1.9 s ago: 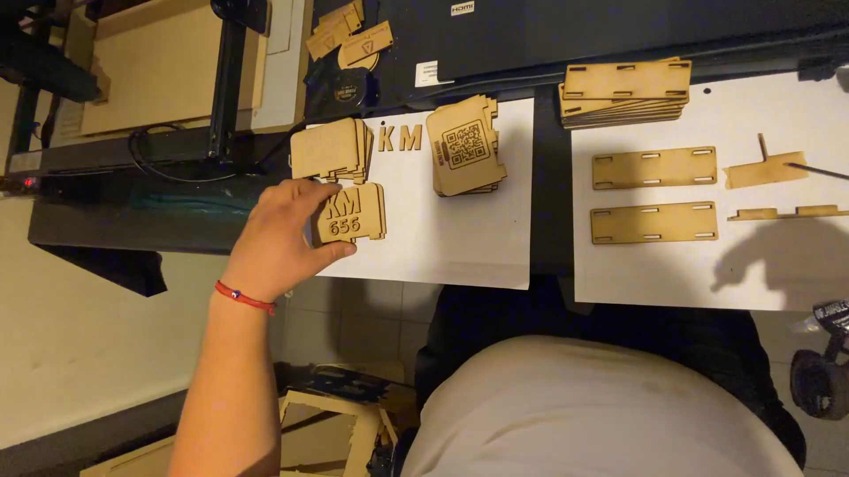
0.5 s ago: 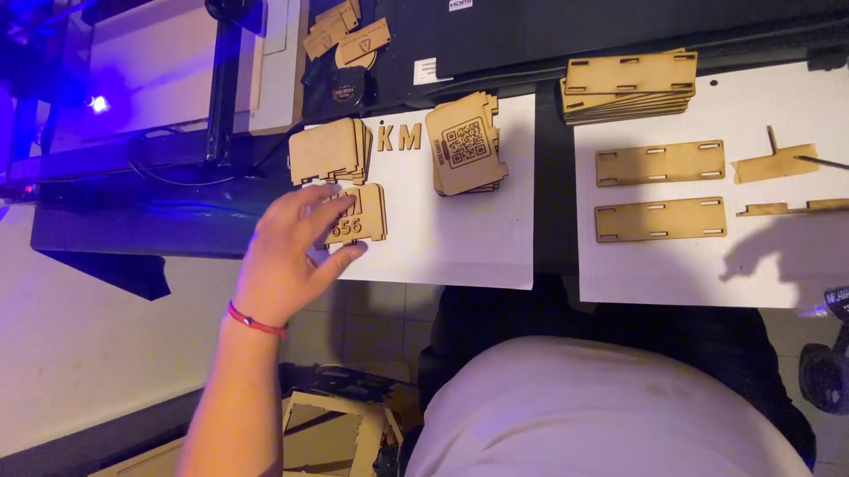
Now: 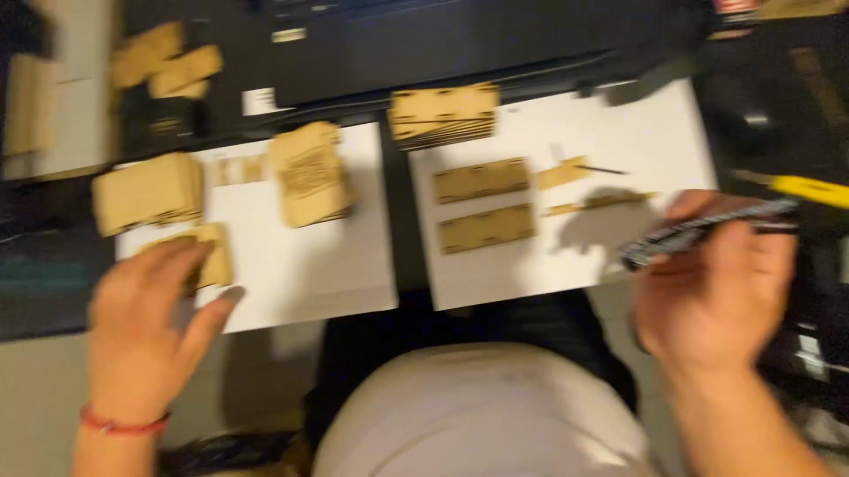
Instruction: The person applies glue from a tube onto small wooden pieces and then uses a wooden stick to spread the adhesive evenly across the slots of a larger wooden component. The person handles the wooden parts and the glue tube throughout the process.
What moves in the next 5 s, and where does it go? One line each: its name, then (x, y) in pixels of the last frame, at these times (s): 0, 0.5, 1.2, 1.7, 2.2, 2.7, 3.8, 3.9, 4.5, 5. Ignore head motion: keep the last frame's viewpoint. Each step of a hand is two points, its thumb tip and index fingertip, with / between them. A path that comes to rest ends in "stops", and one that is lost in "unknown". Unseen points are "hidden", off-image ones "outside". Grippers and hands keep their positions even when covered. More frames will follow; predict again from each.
black glue tube: (706, 229) (633, 192) (523, 208) (519, 215) (508, 220) (521, 219) (544, 212) (546, 212) (559, 210) (575, 206)
slotted wooden plate: (487, 228) (489, 224) (469, 226) (464, 226) (465, 227) (466, 227) (472, 224) stops
left hand: (237, 298)/(216, 251) (447, 249)/(443, 223) (444, 248)/(426, 230) (437, 243)/(423, 228) stops
right hand: (732, 225)/(731, 214) (622, 193)/(643, 178) (511, 203)/(521, 189) (507, 207)/(516, 197) (496, 213)/(504, 201) (510, 209)/(518, 198) (535, 203)/(541, 193) (537, 202)/(544, 193) (550, 198)/(557, 194) (564, 196)/(573, 194)

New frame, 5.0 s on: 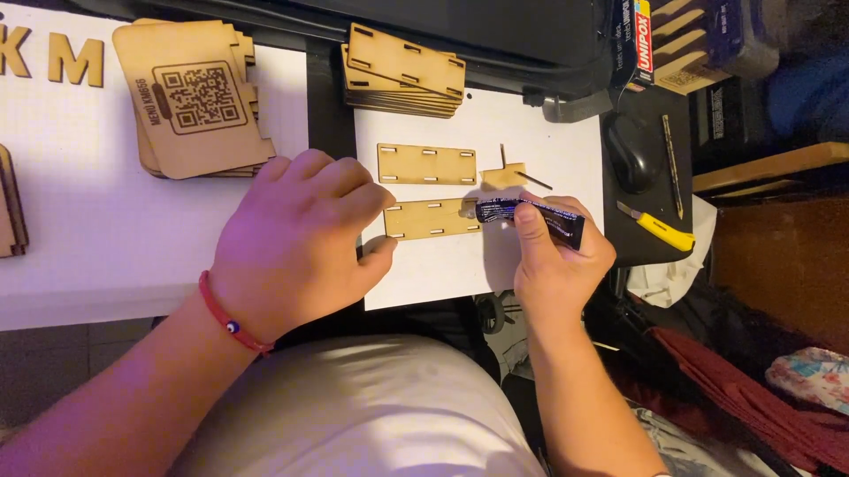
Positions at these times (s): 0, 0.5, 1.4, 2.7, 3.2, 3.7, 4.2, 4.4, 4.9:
black glue tube: (528, 217) (535, 217) (538, 216) (538, 214) (540, 215) (528, 219) (487, 220) (508, 222) (517, 215)
right hand: (523, 205)/(526, 204) (530, 205)/(532, 205) (538, 203)/(558, 186) (540, 203)/(555, 190) (542, 203)/(558, 191) (524, 216)/(531, 204) (499, 237)/(488, 206) (507, 235)/(496, 211) (542, 223)/(528, 208)

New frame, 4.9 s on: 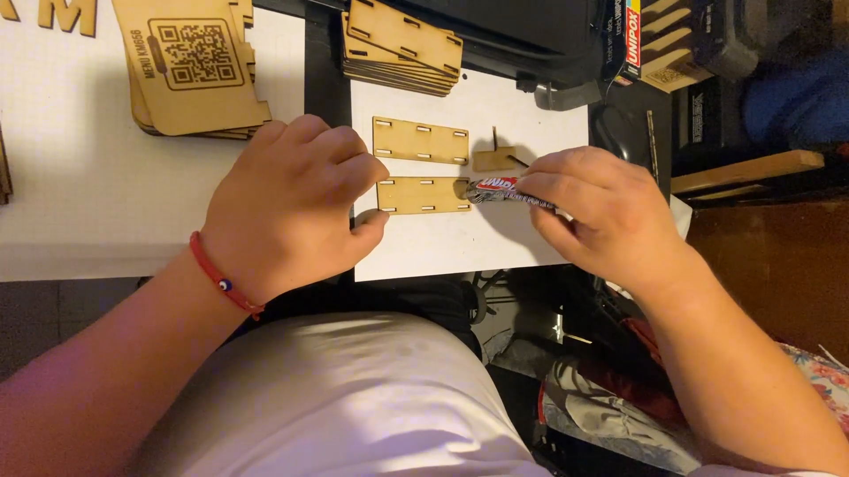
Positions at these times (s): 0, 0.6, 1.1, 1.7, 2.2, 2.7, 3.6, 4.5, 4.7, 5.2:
black glue tube: (511, 192) (503, 180) (489, 186) (473, 192) hidden hidden (544, 179) (570, 202) (589, 180) (545, 152)
right hand: (534, 200)/(522, 185) (534, 198)/(482, 168) (502, 197)/(472, 169) (515, 195)/(503, 187) (507, 196)/(486, 177) (493, 204)/(493, 199) (531, 196)/(535, 159) (551, 215)/(552, 174) (580, 188)/(575, 158) (545, 159)/(539, 129)

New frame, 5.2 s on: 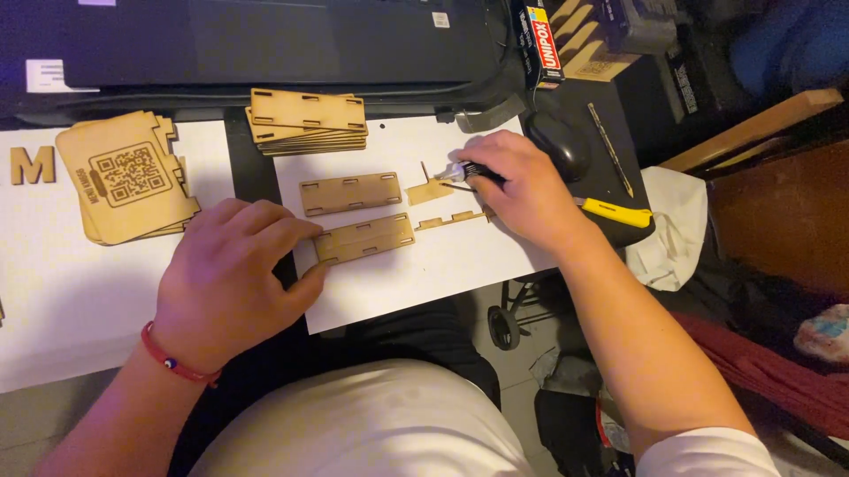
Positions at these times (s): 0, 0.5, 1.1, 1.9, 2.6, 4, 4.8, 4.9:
black glue tube: (475, 172) (461, 167) (458, 167) (474, 161) stops
slotted wooden plate: (363, 238) (363, 237) (361, 239) (356, 232) (357, 234) (392, 292) (412, 281) (425, 287)
thin notched wooden stick: (459, 217) (459, 217) (459, 217) (459, 217) (459, 218) (488, 234) (521, 290) (526, 292)
left hand: (321, 265)/(311, 235) (318, 265)/(313, 230) (316, 267)/(311, 230) (313, 265)/(307, 229) (312, 266)/(308, 227) (320, 271)/(317, 237) (341, 300)/(333, 265) (353, 317)/(345, 270)
right hand: (475, 179)/(459, 154) (473, 174)/(436, 152) (469, 171)/(439, 152) (471, 195)/(468, 188) (470, 201)/(462, 188) (512, 252)/(513, 252) (509, 329)/(500, 311) (519, 332)/(513, 317)

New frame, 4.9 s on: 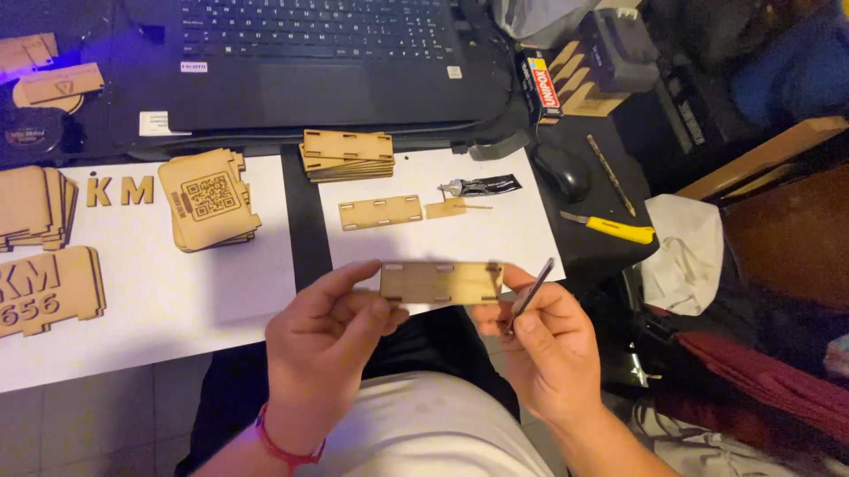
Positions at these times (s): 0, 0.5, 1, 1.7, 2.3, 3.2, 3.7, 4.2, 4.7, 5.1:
slotted wooden plate: (440, 282) (446, 312) (439, 300) (445, 312) (445, 310) (446, 309) (439, 308) (440, 309) (446, 316) (445, 319)
thin notched wooden stick: (531, 293) (517, 286) (532, 311) (535, 298) (531, 296) (529, 291) (551, 298) (556, 288) (535, 324) (555, 299)
left hand: (381, 306)/(374, 268) (406, 358)/(396, 290) (377, 331)/(375, 277) (386, 344)/(384, 292) (390, 340)/(388, 285) (392, 342)/(389, 286) (381, 341)/(378, 283) (384, 343)/(380, 288) (394, 351)/(392, 298) (393, 351)/(392, 297)
right hand: (522, 319)/(517, 310) (517, 317)/(511, 317) (572, 319)/(573, 313) (578, 309)/(581, 302) (573, 306)/(574, 299) (568, 300)/(571, 293) (589, 306)/(590, 300) (595, 306)/(597, 306) (580, 322)/(579, 319) (601, 308)/(600, 298)

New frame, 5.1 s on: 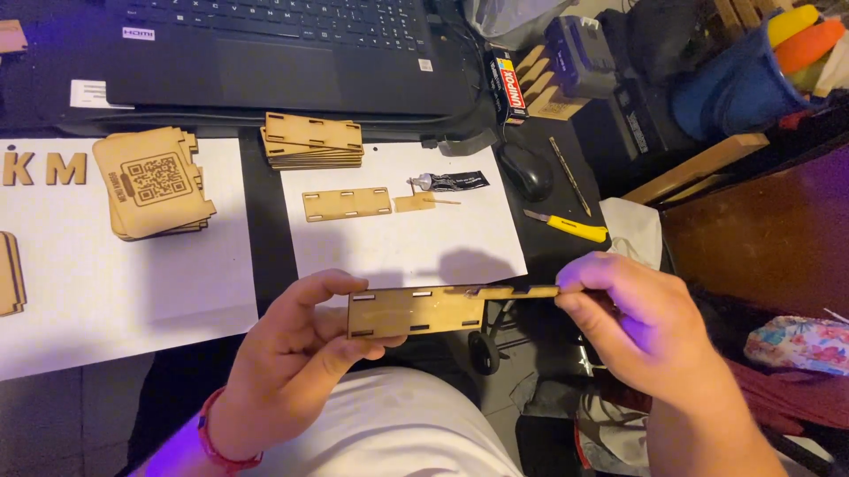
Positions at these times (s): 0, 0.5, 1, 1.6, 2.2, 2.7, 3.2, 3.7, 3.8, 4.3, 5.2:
slotted wooden plate: (415, 311) (418, 312) (418, 308) (415, 307) (420, 309) (421, 310) (424, 264) (442, 299) (444, 305) (450, 318) (454, 337)
thin notched wooden stick: (523, 291) (495, 302) (503, 302) (523, 312) (533, 323) (537, 274) (490, 273) (532, 286) (526, 288) (510, 284) (494, 307)
left hand: (362, 345)/(362, 289) (364, 346)/(363, 292) (363, 344)/(361, 288) (358, 339)/(353, 282) (363, 341)/(356, 284) (367, 348)/(358, 288) (405, 339)/(372, 290) (388, 337)/(381, 275) (388, 340)/(383, 279) (395, 349)/(393, 287) (403, 365)/(402, 296)
right hand: (565, 300)/(564, 291) (537, 307)/(537, 302) (541, 313)/(540, 310) (566, 313)/(563, 309) (578, 318)/(575, 312) (580, 289)/(581, 283) (515, 312)/(515, 310) (581, 270)/(582, 264) (579, 268)/(578, 266) (560, 264)/(554, 257) (543, 278)/(533, 270)

